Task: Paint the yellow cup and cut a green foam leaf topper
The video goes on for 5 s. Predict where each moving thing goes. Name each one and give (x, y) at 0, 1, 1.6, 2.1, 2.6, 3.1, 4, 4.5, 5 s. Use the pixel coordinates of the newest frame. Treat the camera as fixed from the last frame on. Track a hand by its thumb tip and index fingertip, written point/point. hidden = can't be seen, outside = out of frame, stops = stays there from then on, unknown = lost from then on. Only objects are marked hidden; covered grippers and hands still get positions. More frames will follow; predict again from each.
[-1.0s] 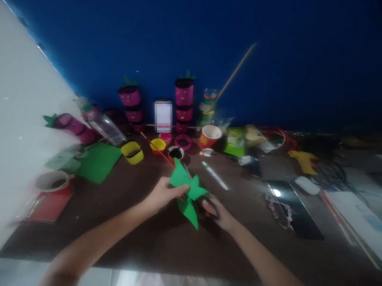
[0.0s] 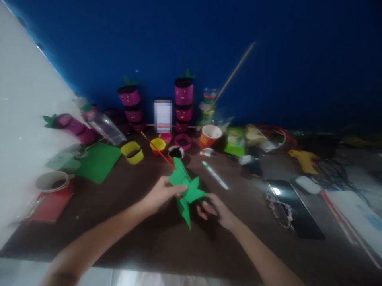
black-handled scissors: (201, 200) (199, 200) (199, 201) (197, 201) (196, 202) (195, 204) (199, 201) (197, 204) (195, 208)
green foam sheet with cut edge: (182, 199) (180, 195) (178, 195) (176, 195) (173, 191) (177, 182) (181, 179) (183, 184) (185, 190)
green foam leaf cutout: (192, 191) (188, 194) (186, 195) (183, 195) (178, 197) (170, 195) (171, 194) (169, 197) (169, 203)
left hand: (188, 187)/(186, 189) (179, 173)/(179, 186) (176, 171)/(176, 184) (176, 170)/(174, 184) (176, 168)/(170, 185) (173, 165)/(162, 182) (178, 193)/(181, 159) (175, 200)/(184, 182) (176, 207)/(186, 189)
right hand: (201, 201)/(200, 210) (199, 204)/(200, 216) (199, 204)/(201, 216) (199, 206)/(201, 216) (198, 208)/(201, 217) (197, 213)/(203, 221) (206, 207)/(209, 219) (206, 211)/(209, 224) (204, 214)/(206, 228)

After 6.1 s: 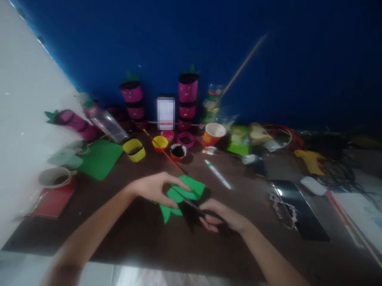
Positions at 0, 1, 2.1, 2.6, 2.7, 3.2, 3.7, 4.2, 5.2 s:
black-handled scissors: (198, 210) (198, 210) (242, 183) (228, 188) (230, 184) (288, 177) (265, 172) (245, 168) (238, 168)
green foam sheet with cut edge: (187, 189) (186, 188) (186, 183) (182, 218) (196, 215) (266, 166) (264, 171) (261, 178) (261, 178)
green foam leaf cutout: (169, 205) (167, 207) (162, 207) (162, 211) (167, 200) (171, 162) (165, 155) (163, 153) (182, 188)
left hand: (177, 209)/(189, 191) (175, 211)/(189, 193) (167, 211)/(189, 180) (168, 214)/(191, 177) (173, 201)/(187, 169) (168, 154)/(170, 148) (162, 160)/(160, 142) (163, 155)/(158, 141) (176, 186)/(176, 186)
right hand: (204, 215)/(208, 229) (200, 218)/(207, 225) (231, 202)/(216, 192) (202, 201)/(198, 189) (209, 192)/(213, 183) (271, 166)/(293, 174) unknown

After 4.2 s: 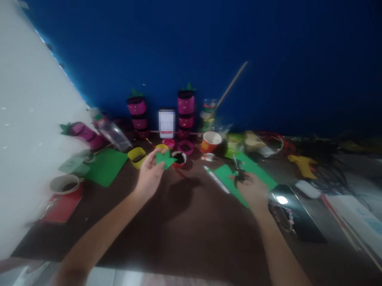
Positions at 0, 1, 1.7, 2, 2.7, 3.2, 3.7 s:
green foam leaf cutout: (165, 160) (183, 192) (187, 198) stops
left hand: (165, 161)/(161, 149) (178, 191)/(178, 190) (165, 187)/(164, 194) (146, 184)/(145, 191) (96, 175)/(96, 171) (122, 170)/(118, 167) (119, 140)/(114, 141)
right hand: (231, 172)/(238, 175) (238, 175)/(235, 176) (197, 192)/(192, 187) (187, 188)/(185, 185) (208, 171)/(204, 172) (224, 180)/(221, 176) (224, 182)/(220, 180)

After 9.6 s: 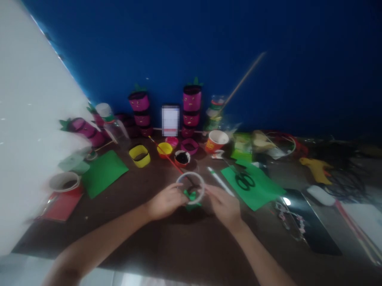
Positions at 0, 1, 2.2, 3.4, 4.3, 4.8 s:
white tape roll: (190, 188) (194, 190) (196, 192) (186, 195) (180, 188) (188, 201)
left hand: (182, 201)/(187, 205) (181, 195)/(181, 179) (182, 198)/(186, 194) (190, 214)/(189, 211) (185, 203)/(184, 206) (187, 215)/(187, 222)
right hand: (208, 191)/(200, 188) (203, 186)/(200, 187) (205, 198)/(214, 186) (203, 211)/(198, 212) (200, 207)/(193, 206) (205, 227)/(193, 222)

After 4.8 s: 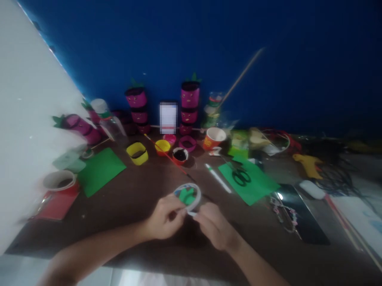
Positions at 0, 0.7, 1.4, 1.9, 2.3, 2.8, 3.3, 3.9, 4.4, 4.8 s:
green foam leaf cutout: (187, 195) (187, 195) (195, 194) (191, 189) (186, 183) (187, 185) (186, 186) (185, 187) (186, 190) (187, 186)
white tape roll: (187, 197) (177, 176) (219, 167) stops
small white tape strip: (192, 214) (196, 180) (195, 177) (195, 184) (195, 189) (190, 188) (188, 188) (188, 189) (189, 187) (189, 185)
left hand: (186, 211)/(186, 218) (181, 193)/(182, 193) (178, 181)/(183, 174) (191, 194)/(189, 185) (184, 185)/(184, 182) (186, 187)/(187, 185) (185, 188)/(185, 186) (187, 187)/(183, 188) (188, 190)/(186, 192) (186, 188)/(184, 186)
right hand: (203, 222)/(192, 218) (193, 195)/(195, 183) (191, 198)/(193, 181) (194, 194)/(205, 172) (198, 188)/(199, 192) (194, 186)/(192, 190) (194, 187)/(192, 190) (190, 189)/(189, 186) (190, 189)/(190, 191) (203, 183)/(199, 182)

